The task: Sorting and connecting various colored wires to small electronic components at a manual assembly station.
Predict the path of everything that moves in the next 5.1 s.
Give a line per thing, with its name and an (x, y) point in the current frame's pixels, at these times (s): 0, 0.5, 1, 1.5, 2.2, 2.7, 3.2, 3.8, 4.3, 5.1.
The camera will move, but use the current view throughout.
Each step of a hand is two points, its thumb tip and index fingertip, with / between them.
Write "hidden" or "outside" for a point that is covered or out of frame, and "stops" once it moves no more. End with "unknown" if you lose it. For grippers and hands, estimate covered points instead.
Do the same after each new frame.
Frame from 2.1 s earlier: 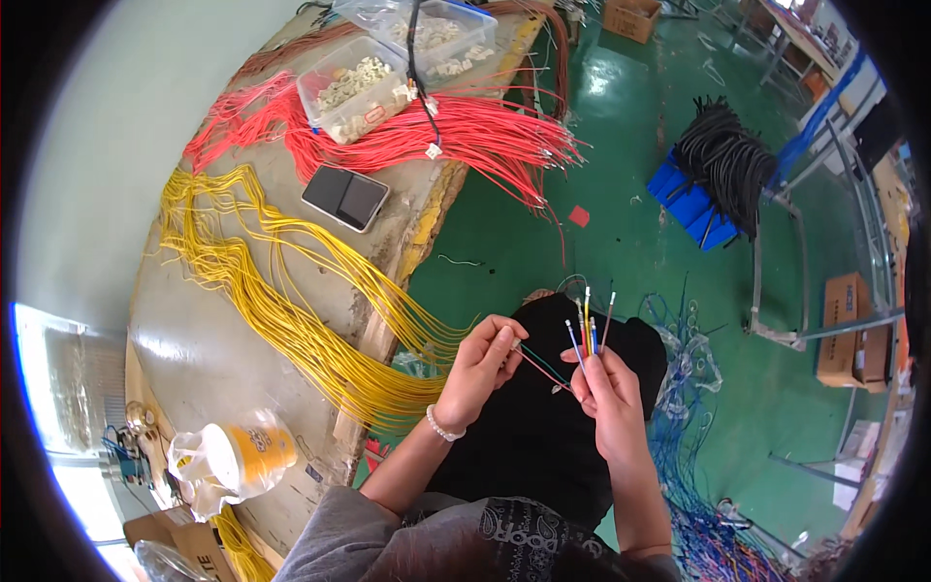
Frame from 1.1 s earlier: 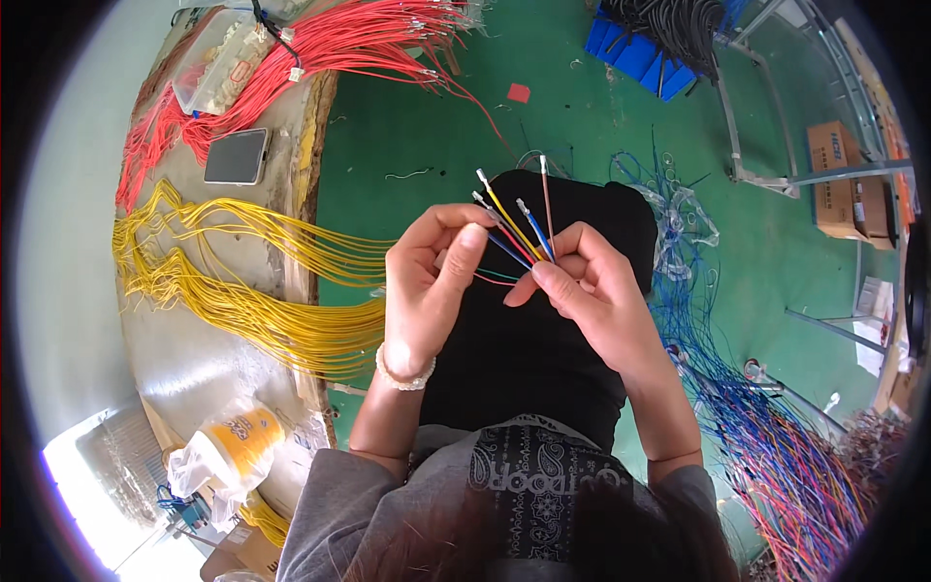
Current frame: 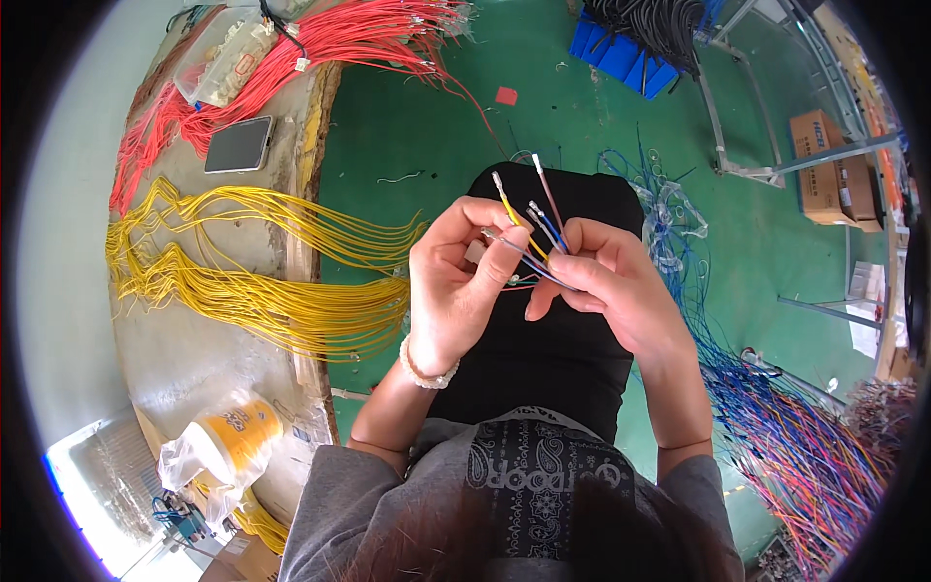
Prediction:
multicolored wire harness: (538, 247) (539, 268) (616, 248) (603, 241) (604, 245) (606, 242) (609, 245) (607, 251) (608, 260) (598, 248)
small white two-pin connector: (476, 252) (475, 260) (475, 268) (489, 285) (520, 236) (535, 233) (521, 224) (533, 238) stops
left hand: (518, 234)/(513, 225) (506, 236)/(504, 250) (528, 254)/(519, 253) (515, 236)/(519, 211) (546, 235)/(539, 229) (526, 223)/(542, 222) (513, 224)/(528, 207) (519, 227)/(543, 224) (531, 232)/(545, 232) (533, 226)/(532, 218)
right hand: (556, 260)/(561, 268) (542, 291)/(555, 272) (647, 200)/(628, 207) (567, 234)/(572, 233) (578, 245)/(579, 256) (575, 241)/(583, 239) (584, 244)/(583, 254) (578, 257)/(585, 268) (579, 262)/(586, 273) (563, 254)/(565, 263)

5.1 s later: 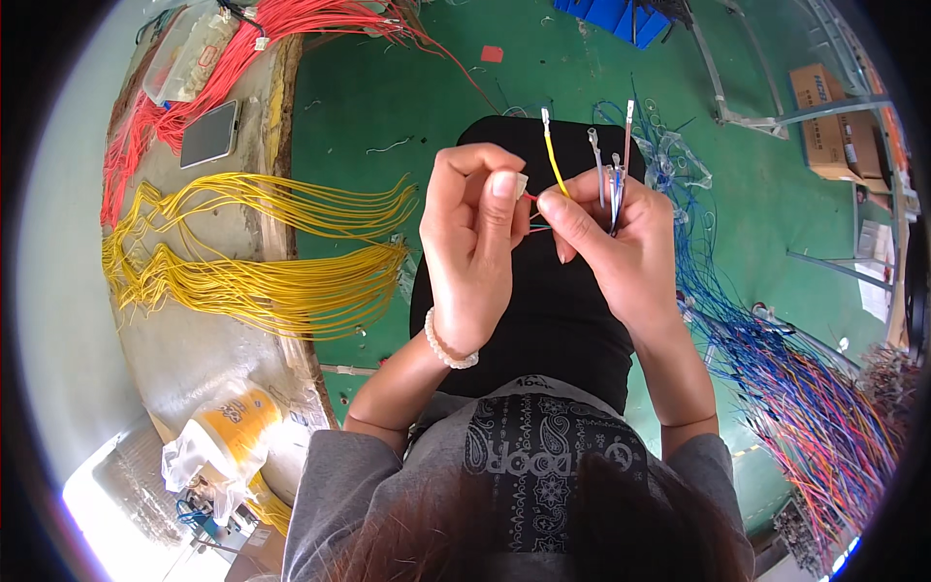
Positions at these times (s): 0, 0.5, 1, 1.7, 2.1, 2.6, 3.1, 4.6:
multicolored wire harness: (589, 192) (594, 187) (601, 194) (610, 206) (610, 213) (589, 209) (590, 204) (605, 202)
small white two-pin connector: (519, 185) (506, 181) (530, 190) (531, 194) (546, 205) (473, 184) hidden hidden
left hand: (510, 171)/(508, 163) (505, 165)/(505, 146) (523, 176)/(516, 162) (513, 162)/(533, 165) (542, 190)/(550, 185) (463, 168)/(467, 168) (561, 162)/(549, 144) (471, 150)/(485, 149)
right hand: (548, 200)/(552, 211) (567, 201)/(573, 195) (561, 216)/(566, 207) (579, 214)/(587, 209) (565, 223)/(572, 216) (609, 183)/(586, 198) (600, 204)/(567, 226) (589, 175)/(584, 173)

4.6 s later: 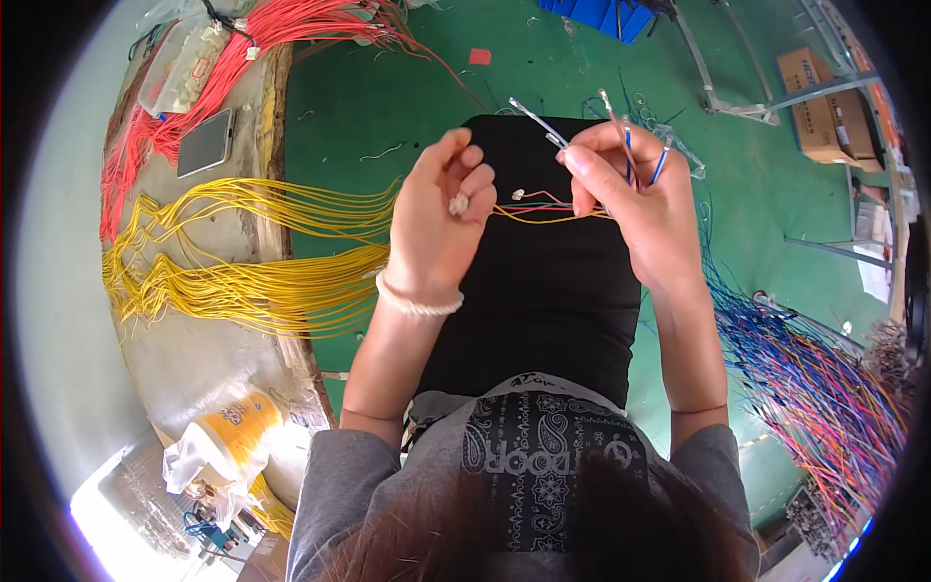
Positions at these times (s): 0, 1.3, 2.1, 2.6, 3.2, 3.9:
multicolored wire harness: (589, 182) (589, 193) (590, 198) (595, 201) (590, 189) (591, 187)
small white connector housing: (458, 205) (491, 145) (504, 159) (524, 174) (529, 164) (518, 161)
left hand: (457, 142)/(471, 140) (462, 127)/(491, 118) (503, 171)/(505, 135) (523, 186)/(532, 153) (522, 166)/(529, 143) (514, 168)/(522, 141)
right hand: (571, 156)/(567, 155) (584, 188)/(583, 203) (585, 199)/(593, 207) (582, 205)/(594, 214) (563, 207)/(576, 208) (591, 199)/(584, 178)

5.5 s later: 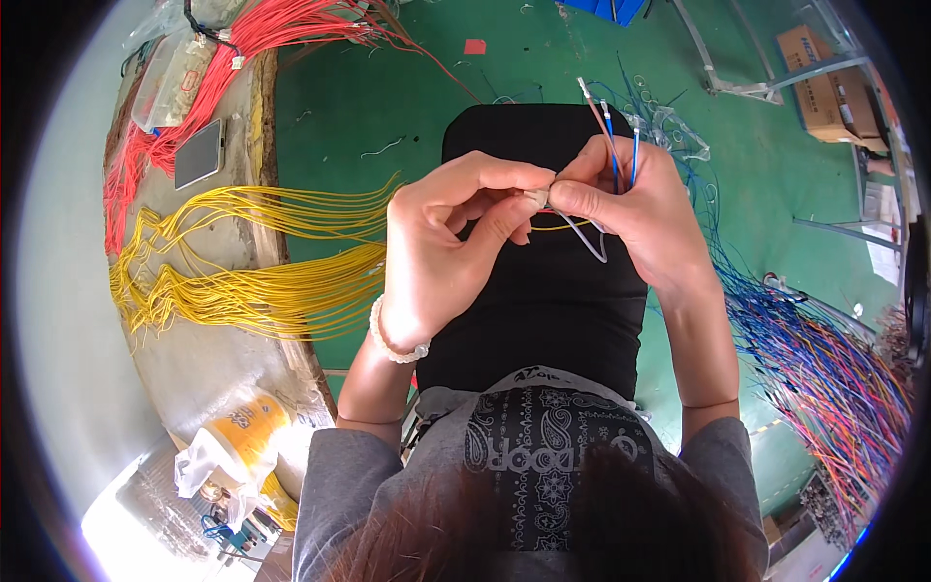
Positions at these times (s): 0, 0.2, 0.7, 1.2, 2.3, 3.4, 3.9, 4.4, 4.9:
multicolored wire harness: (599, 189) (581, 179) (508, 199) (488, 157) (500, 126) (590, 171) (592, 173) (587, 178) (583, 190)
small white two-pin connector: hidden hidden hidden (429, 219) (431, 185) hidden hidden hidden hidden
small white connector housing: (537, 196) (504, 191) (479, 136) (456, 90) (431, 111) hidden hidden hidden hidden
white three-pin connector: hidden hidden hidden hidden hidden hidden (515, 141) (512, 148) (520, 159)
left hand: (531, 199)/(543, 176) (497, 194)/(507, 176) (509, 162)/(522, 154) outside (148, 39)/(144, 29) (519, 138)/(525, 140) (508, 142)/(484, 84) (514, 161)/(489, 129) (518, 159)/(514, 163)
right hand: (553, 193)/(565, 194) (568, 165)/(564, 171) (510, 187)/(521, 240) (499, 126)/(487, 141) (523, 89)/(497, 109) (576, 162)/(586, 156) (602, 147)/(602, 160) (597, 156)/(599, 173) (582, 178)/(600, 202)

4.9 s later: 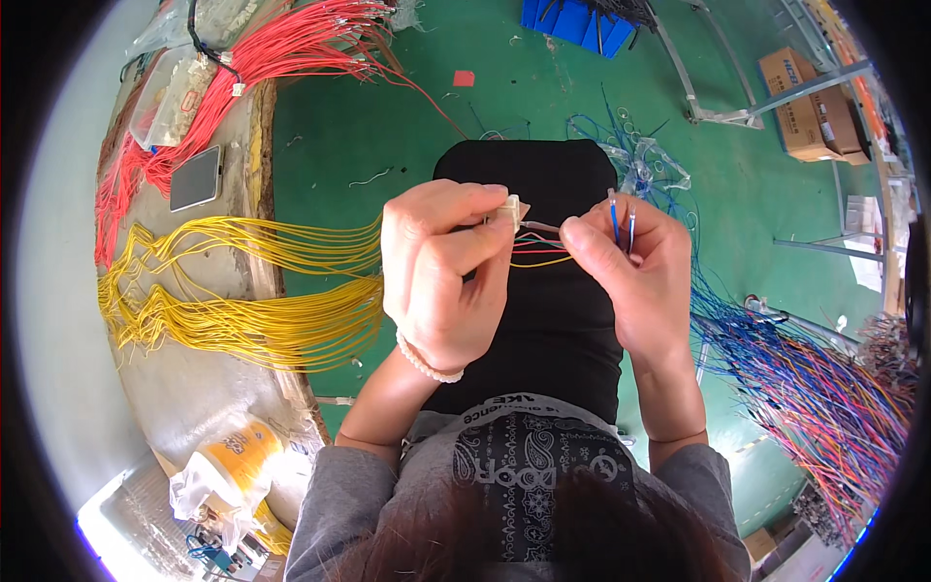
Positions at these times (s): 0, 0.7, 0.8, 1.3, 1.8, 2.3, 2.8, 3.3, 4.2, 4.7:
small white connector housing: hidden hidden hidden hidden hidden (514, 182) (531, 160) (521, 172) (524, 184) (517, 188)
white three-pin connector: (508, 212) (515, 216) (516, 216) (488, 214) (502, 232) (490, 221) (497, 225) (505, 230) (512, 240) (513, 245)
left hand: (506, 210)/(503, 218) (503, 235)/(512, 208) (514, 242)/(507, 174) (520, 215)/(510, 165) (541, 231)/(553, 210) (520, 219)/(521, 188) (490, 205)/(477, 198) (486, 196)/(496, 210) (505, 209)/(505, 223) (507, 214)/(507, 227)
right hand: (564, 229)/(580, 249) (553, 226)/(564, 236) (552, 229)/(562, 236) (579, 215)/(573, 222) (569, 252)/(565, 260) (562, 235)/(563, 234) (571, 237)/(578, 227) (557, 255)/(561, 245) (552, 253)/(557, 247) (544, 257)/(548, 248)

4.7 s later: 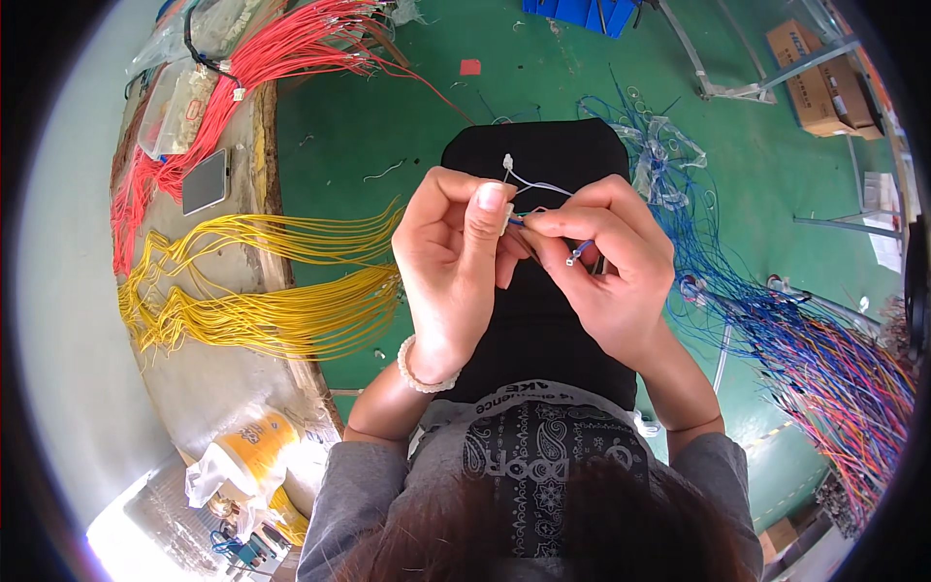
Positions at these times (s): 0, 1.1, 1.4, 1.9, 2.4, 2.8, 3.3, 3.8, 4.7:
multicolored wire harness: (544, 218) (547, 232) (541, 230) (535, 236) (522, 214) (486, 191) (490, 182) (464, 165) (467, 174)
small white connector housing: (508, 162) (512, 173) (512, 172) (512, 179) (491, 157) (469, 140) (454, 129) (430, 121) (429, 123)
white three-pin connector: (506, 218) (496, 220) (493, 220) (501, 231) (459, 219) (438, 213) (463, 233) (443, 221) (450, 224)
left hand: (496, 187)/(499, 201) (498, 201)/(490, 185) (477, 180)/(476, 169) (486, 197)/(483, 183) (485, 182)/(498, 184) (428, 207)/(435, 195) (449, 234)/(460, 224) (436, 222)/(445, 214) (445, 222)/(452, 216)
right hand: (542, 231)/(543, 219) (563, 233)/(564, 218) (564, 236)/(565, 225) (562, 248)/(564, 237) (535, 225)/(537, 216) (403, 147)/(389, 128) (212, 13)/(210, 15) (212, 45)/(232, 48) (198, 22)/(220, 6)

